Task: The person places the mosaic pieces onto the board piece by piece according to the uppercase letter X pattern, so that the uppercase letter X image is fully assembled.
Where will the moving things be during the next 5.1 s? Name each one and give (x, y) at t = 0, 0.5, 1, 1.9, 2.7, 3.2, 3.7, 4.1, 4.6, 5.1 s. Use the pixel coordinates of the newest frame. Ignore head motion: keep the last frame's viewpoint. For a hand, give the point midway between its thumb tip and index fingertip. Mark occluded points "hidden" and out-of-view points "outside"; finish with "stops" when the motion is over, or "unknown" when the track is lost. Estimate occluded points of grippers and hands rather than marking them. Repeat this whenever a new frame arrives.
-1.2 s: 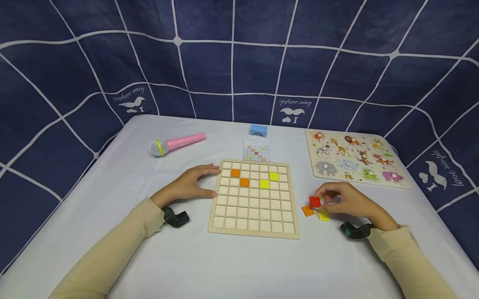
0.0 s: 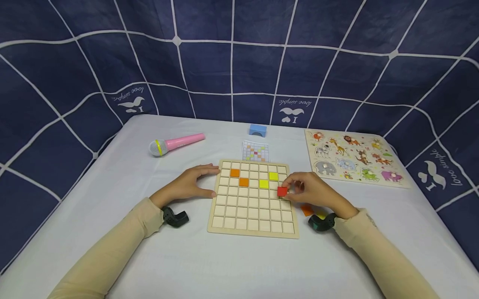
red square mosaic tile: (282, 192) (271, 189) (263, 190) (254, 192) stops
right hand: (283, 196) (270, 193) (262, 193) (253, 196) (257, 193) (273, 189) (294, 189) (306, 189) (322, 190) (327, 196)

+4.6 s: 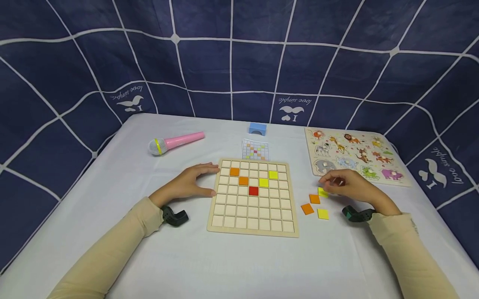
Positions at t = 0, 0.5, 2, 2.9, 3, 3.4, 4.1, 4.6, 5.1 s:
yellow square mosaic tile: (323, 192) (323, 192) (307, 188) (288, 188) (286, 188) (277, 190) (263, 191) (253, 195) (246, 199)
right hand: (322, 189) (327, 195) (310, 193) (290, 192) (287, 193) (278, 194) (265, 196) (254, 199) (247, 203)

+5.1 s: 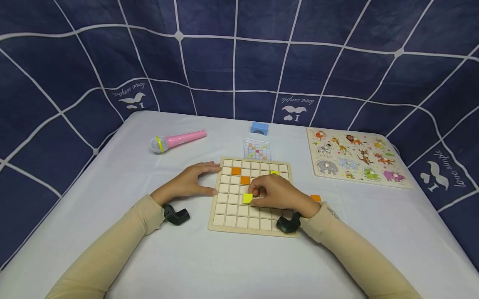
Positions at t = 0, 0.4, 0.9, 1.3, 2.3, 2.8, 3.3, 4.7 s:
orange square mosaic tile: (316, 199) (316, 199) (316, 199) (316, 199) (316, 199) (316, 199) (316, 199) (296, 195)
right hand: (248, 203) (245, 203) (245, 203) (250, 202) (290, 193) (311, 191) (317, 202) (297, 200)

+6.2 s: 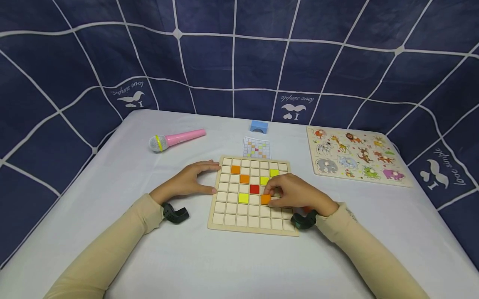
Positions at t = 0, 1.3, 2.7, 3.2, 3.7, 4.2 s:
yellow square mosaic tile: (323, 213) (323, 213) (323, 213) (323, 211) (320, 198) (309, 194)
right hand: (265, 204) (278, 199) (323, 211) (324, 214) (323, 203) (311, 199)

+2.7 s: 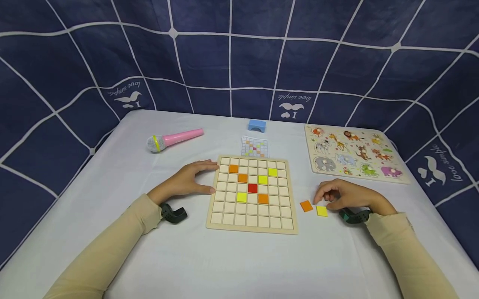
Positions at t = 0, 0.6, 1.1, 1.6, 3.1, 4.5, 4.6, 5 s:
yellow square mosaic tile: (322, 211) (321, 209) (318, 196) (307, 193) (263, 196) (234, 206) (233, 206) (229, 206)
right hand: (321, 209) (322, 212) (321, 202) (309, 198) (264, 201) (234, 210) (233, 210) (228, 211)

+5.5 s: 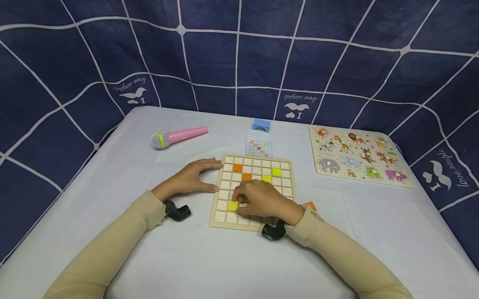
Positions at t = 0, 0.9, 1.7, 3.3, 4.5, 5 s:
orange square mosaic tile: (311, 205) (311, 205) (311, 205) (309, 198) (282, 208) (280, 210)
right hand: (233, 210) (262, 202) (303, 195) (310, 203) (282, 213) (280, 215)

